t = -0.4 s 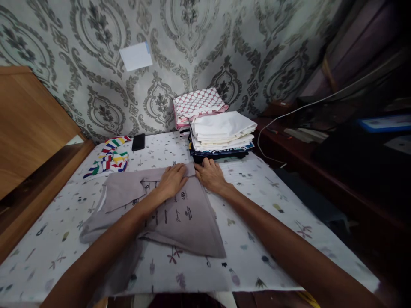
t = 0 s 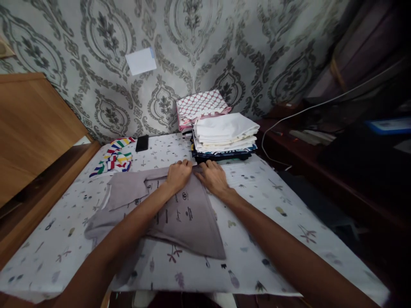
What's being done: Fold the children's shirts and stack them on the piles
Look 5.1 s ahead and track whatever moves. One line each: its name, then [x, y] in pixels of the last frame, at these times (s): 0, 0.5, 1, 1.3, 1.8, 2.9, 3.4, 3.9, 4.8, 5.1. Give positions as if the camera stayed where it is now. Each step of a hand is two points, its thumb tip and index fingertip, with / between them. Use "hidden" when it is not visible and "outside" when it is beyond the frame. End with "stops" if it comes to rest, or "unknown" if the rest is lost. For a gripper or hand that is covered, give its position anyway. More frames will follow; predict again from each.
grey printed T-shirt: [161, 205] [161, 205] [155, 205] [146, 213] [137, 224] [149, 198] [150, 198] [151, 198] [155, 198] [155, 196]
left hand: [187, 169]/[189, 167] [169, 180]/[166, 175] [115, 222]/[120, 214] [76, 276]/[76, 283] outside [107, 193]/[107, 192] unknown
right hand: [197, 172]/[199, 167] [200, 172]/[195, 174] [192, 202]/[189, 198] [200, 258]/[196, 244] [202, 256]/[201, 257] [188, 187]/[192, 178] [195, 195]/[195, 183] [202, 204]/[200, 197] [188, 207]/[189, 204] [189, 206]/[189, 204]

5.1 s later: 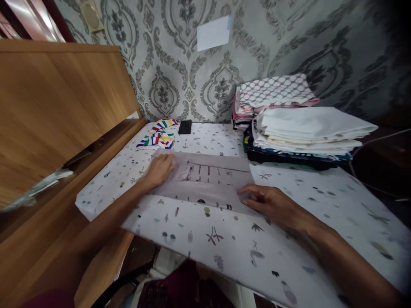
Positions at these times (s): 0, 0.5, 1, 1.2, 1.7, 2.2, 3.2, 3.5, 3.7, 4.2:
left hand: [173, 166]/[175, 161] [169, 166]/[173, 162] [197, 186]/[200, 186] [199, 192]/[202, 189] [197, 208]/[202, 205] [209, 196]/[210, 196] [229, 172]/[223, 161] [230, 175]/[222, 162] [227, 174]/[222, 162] [237, 159]/[239, 157]
right hand: [240, 199]/[237, 196] [237, 199]/[235, 196] [244, 194]/[242, 189] [246, 196]/[248, 195] [245, 196]/[244, 185] [255, 200]/[252, 186] [235, 172]/[235, 171] [249, 174]/[243, 171] [261, 184]/[255, 183] [261, 208]/[268, 212]

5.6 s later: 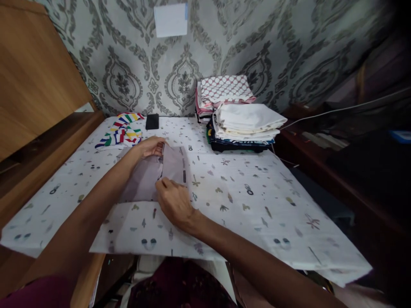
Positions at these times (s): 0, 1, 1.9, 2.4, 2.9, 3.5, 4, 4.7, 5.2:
grey printed T-shirt: [157, 173] [159, 176] [148, 167] [144, 173] [146, 178] [143, 179] [166, 169] [232, 73] [222, 88]
left hand: [169, 144]/[168, 146] [172, 152]/[174, 150] unknown
right hand: [163, 190]/[157, 190] [184, 192]/[191, 197] [138, 192]/[135, 191] [123, 195]/[119, 193] [112, 230]/[117, 201] [153, 197]/[162, 188] [188, 173]/[187, 171] [260, 64]/[262, 62] [231, 85]/[232, 80]

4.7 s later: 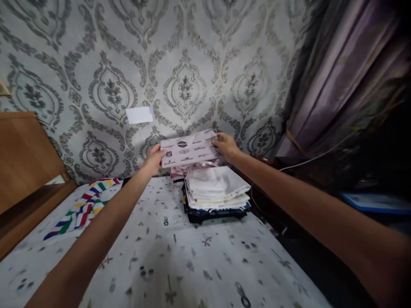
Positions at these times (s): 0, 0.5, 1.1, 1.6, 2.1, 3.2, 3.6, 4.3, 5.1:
multicolour striped T-shirt: [87, 208] [87, 208] [87, 208] [90, 209] outside outside [118, 260] [120, 242] outside
left hand: [168, 151]/[165, 145] [193, 156]/[187, 148] [111, 207]/[116, 198] [73, 238]/[69, 233] outside/[84, 304] unknown
right hand: [209, 143]/[211, 140] [195, 151]/[197, 145] [196, 150]/[200, 144] [106, 259]/[109, 267] outside unknown

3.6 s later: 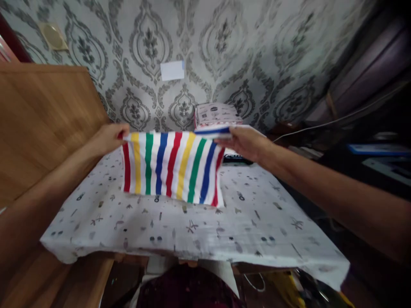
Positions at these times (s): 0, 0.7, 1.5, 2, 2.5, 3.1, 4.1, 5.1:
multicolour striped T-shirt: [172, 166] [168, 164] [166, 191] [169, 194] [169, 198] [169, 197] [169, 190] [167, 189]
left hand: [127, 141]/[121, 140] [139, 174]/[139, 172] [110, 212]/[120, 214] [162, 170]/[163, 170] [145, 159]/[145, 161] [148, 155]/[146, 153] [148, 161]/[143, 154] [140, 196]/[142, 185]
right hand: [228, 128]/[220, 128] [204, 177]/[200, 177] [221, 251]/[206, 245] [184, 162]/[179, 161] [191, 151]/[191, 150] [192, 149]/[193, 146] [186, 163]/[186, 158] [186, 235]/[177, 216]

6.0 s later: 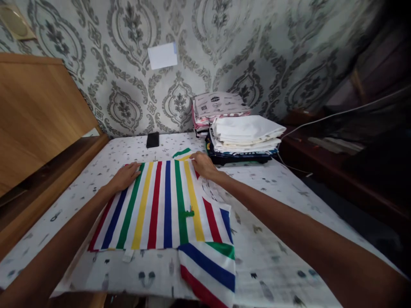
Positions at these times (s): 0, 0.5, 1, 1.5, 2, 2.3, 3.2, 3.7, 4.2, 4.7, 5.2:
multicolour striped T-shirt: [162, 203] [164, 205] [162, 208] [163, 209] [160, 206] [158, 211] [159, 210] [161, 194] stops
left hand: [140, 170]/[141, 164] [134, 163]/[135, 164] [124, 180]/[129, 181] [139, 182]/[135, 172] [134, 188]/[132, 176] [109, 260]/[120, 236] [106, 233]/[107, 230] [116, 205]/[115, 199] [117, 204]/[116, 197] [107, 198]/[108, 196] unknown
right hand: [195, 159]/[190, 159] [192, 148]/[190, 148] [210, 185]/[199, 183] [191, 176]/[187, 172] [210, 198]/[204, 195] [239, 269]/[218, 255] [222, 263]/[211, 267] [207, 196]/[211, 190] [193, 198]/[187, 188] [182, 203]/[179, 185] [100, 224]/[100, 220]

